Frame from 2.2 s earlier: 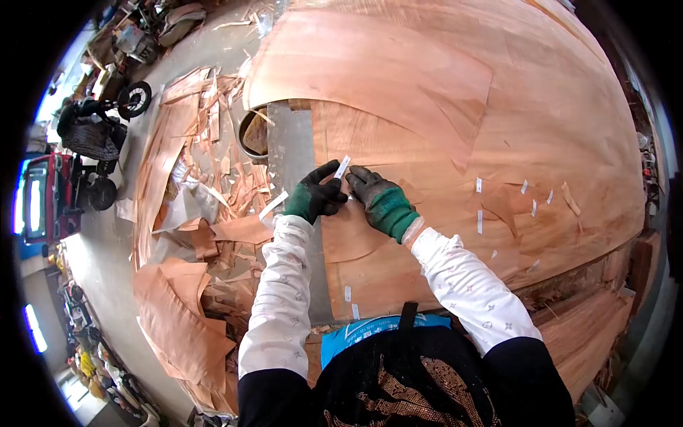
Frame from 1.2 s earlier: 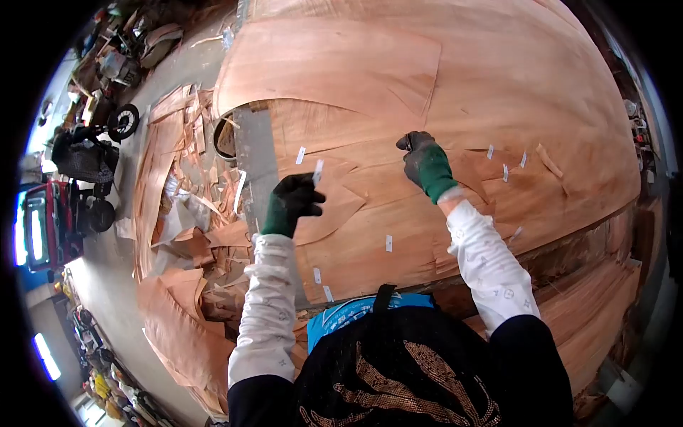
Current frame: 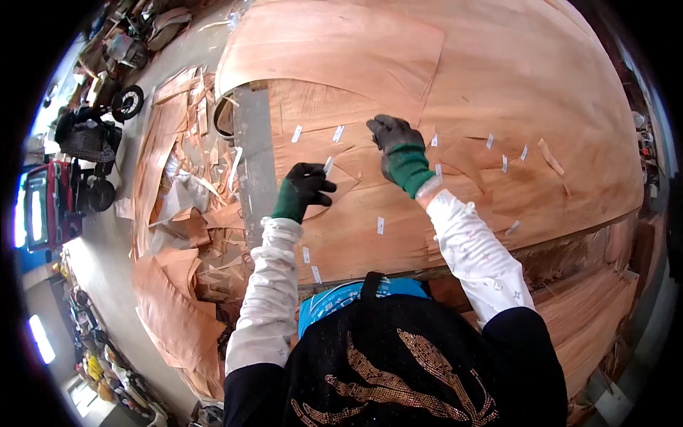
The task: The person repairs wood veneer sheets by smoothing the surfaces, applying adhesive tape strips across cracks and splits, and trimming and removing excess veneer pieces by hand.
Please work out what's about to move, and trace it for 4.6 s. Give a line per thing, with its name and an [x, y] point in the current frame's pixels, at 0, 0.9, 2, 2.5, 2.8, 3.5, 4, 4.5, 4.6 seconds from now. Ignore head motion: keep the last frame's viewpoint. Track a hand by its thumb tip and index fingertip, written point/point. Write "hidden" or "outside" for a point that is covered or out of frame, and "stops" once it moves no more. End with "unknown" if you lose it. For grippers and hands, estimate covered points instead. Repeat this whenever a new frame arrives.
short white tape strip: [328, 167] [313, 172] hidden hidden hidden hidden hidden hidden hidden
long white perforated tape strip: hidden hidden hidden [140, 223] [178, 233] [190, 169] [258, 97] [373, 24] [360, 14]
left hand: [323, 174]/[321, 169] [312, 157]/[312, 149] [232, 180]/[229, 169] [80, 222]/[80, 211] [116, 273]/[117, 265] [192, 152]/[199, 144] [235, 130]/[221, 119] [229, 126]/[216, 113] [229, 110]/[213, 91]
right hand: [375, 141]/[369, 125] [364, 170]/[349, 158] [304, 186]/[289, 174] [191, 227]/[192, 225] [237, 168]/[229, 163] [205, 120]/[207, 116] [217, 113]/[220, 111] outside [453, 45]/[456, 39]

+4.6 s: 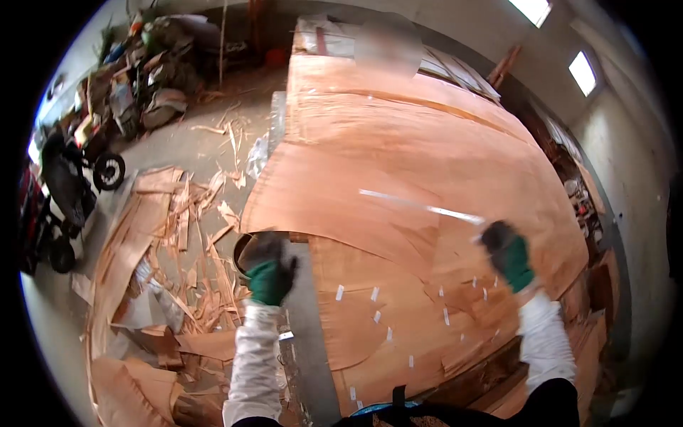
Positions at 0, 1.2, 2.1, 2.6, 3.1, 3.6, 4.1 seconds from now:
long white perforated tape strip: [427, 208] [328, 406] [329, 399] [298, 424] [302, 391] outside [350, 421]
left hand: [301, 267]/[285, 242] [374, 391]/[371, 386] [344, 385]/[338, 379] [301, 403]/[300, 400] [344, 368]/[340, 359] outside/[401, 424] outside
right hand: [488, 241]/[488, 236] [422, 365]/[410, 363] [376, 367]/[363, 362] [356, 379]/[344, 371] [375, 350]/[367, 332] [371, 326]/[361, 315] [389, 363]/[374, 350]

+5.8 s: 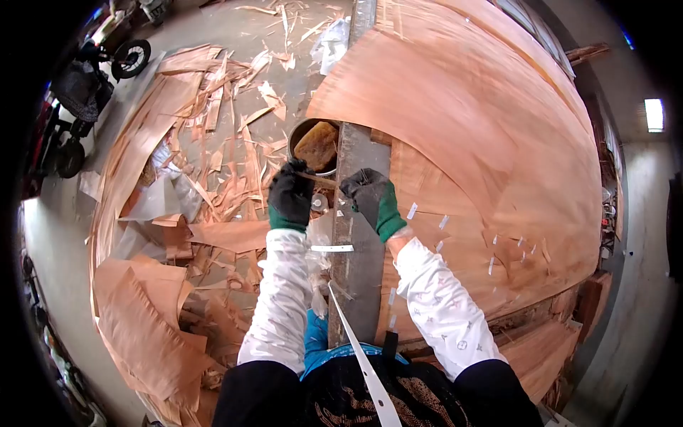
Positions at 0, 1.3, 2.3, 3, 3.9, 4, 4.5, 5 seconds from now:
brown tape strip: [323, 180] hidden [421, 207] [404, 193] [402, 195] [402, 189] [424, 230] [443, 271]
dark utility knife: hidden hidden hidden [453, 171] [448, 220] [449, 221] [453, 233] [479, 267]
small curved veneer sheet: [427, 112] [431, 103] [527, 128] stops
left hand: [314, 180]/[303, 163] [320, 161]/[310, 144] [415, 246]/[415, 247] [407, 233]/[405, 236] [409, 232]/[408, 238] [410, 241]/[406, 236] [382, 288]/[379, 291] [399, 348]/[398, 342]
right hand: [347, 183]/[348, 185] [440, 143]/[431, 136] [434, 163]/[437, 161] [416, 150]/[417, 137] [410, 224]/[401, 211] [409, 227]/[401, 214] [414, 227]/[406, 215] [436, 345]/[430, 334]

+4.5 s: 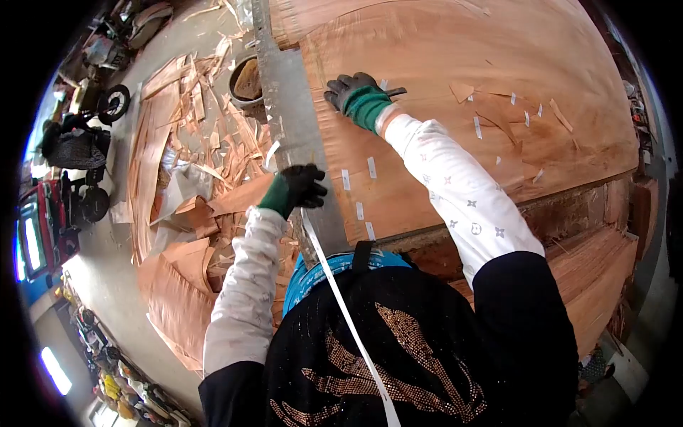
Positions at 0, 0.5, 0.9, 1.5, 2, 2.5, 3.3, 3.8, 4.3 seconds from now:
brown tape strip: [349, 98] [387, 131] [418, 164] hidden hidden hidden [491, 60] hidden hidden
dark utility knife: [394, 93] [454, 127] [493, 155] [533, 191] hidden hidden hidden [584, 132] hidden
large veneer sheet: [502, 69] [502, 69] [502, 69] [502, 69] [502, 69] [502, 69] [542, 77] [560, 59] [610, 73]
left hand: [312, 166]/[319, 174] [356, 236]/[360, 231] [416, 186]/[417, 182] [514, 195]/[509, 183] [446, 73]/[437, 58] [483, 95]/[478, 87] [492, 70]/[488, 63] [476, 73]/[466, 64] [577, 100]/[571, 95]
right hand: [340, 101]/[328, 92] [431, 238]/[418, 224] [476, 259]/[475, 242] [512, 185]/[513, 176] [561, 175]/[559, 166] [581, 181]/[580, 170] [587, 110]/[584, 98] [573, 105]/[573, 95] [609, 161]/[606, 151]

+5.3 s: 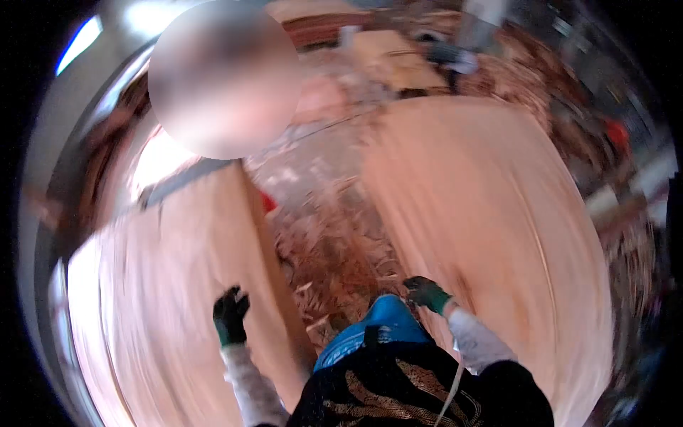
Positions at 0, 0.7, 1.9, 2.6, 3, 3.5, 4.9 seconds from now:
long white perforated tape strip: [452, 393] [452, 393] [452, 393] [452, 393] [452, 393] [236, 59] [219, 220]
brown tape strip: hidden [194, 294] [232, 187] [239, 180] [246, 181] [236, 184] [236, 184]
dark utility knife: hidden hidden hidden [215, 152] [220, 153] hidden [166, 188]
large veneer sheet: [192, 310] [192, 310] [192, 310] [192, 310] [192, 310] [192, 310] [156, 276]
left hand: [229, 298]/[232, 291] [203, 286]/[203, 286] [227, 177]/[227, 178] [222, 188]/[230, 180] [222, 195]/[224, 190] [222, 97]/[225, 100] [194, 206]/[197, 236]
right hand: [404, 298]/[402, 289] [280, 167]/[271, 164] [227, 174]/[222, 178] [225, 169]/[220, 179] [238, 167]/[230, 176] [251, 120]/[247, 129] [148, 200]/[149, 201]

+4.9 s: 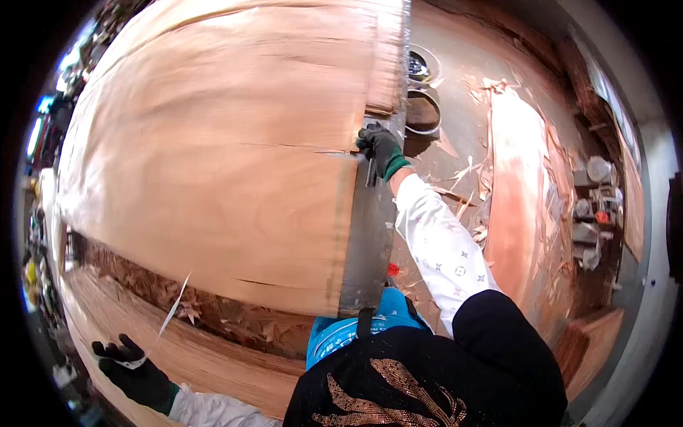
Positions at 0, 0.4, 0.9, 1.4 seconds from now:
long white perforated tape strip: [162, 329] [230, 369] [220, 294] [288, 183]
dark utility knife: [371, 173] [385, 170] [388, 180] [388, 178]
large veneer sheet: [187, 165] [190, 158] [190, 137] [209, 125]
left hand: [104, 361]/[98, 344] [171, 394]/[164, 373] [171, 292]/[167, 272] [278, 169]/[280, 161]
right hand: [361, 132]/[362, 133] [357, 132]/[356, 136] [357, 151]/[354, 150] [359, 152]/[350, 147]

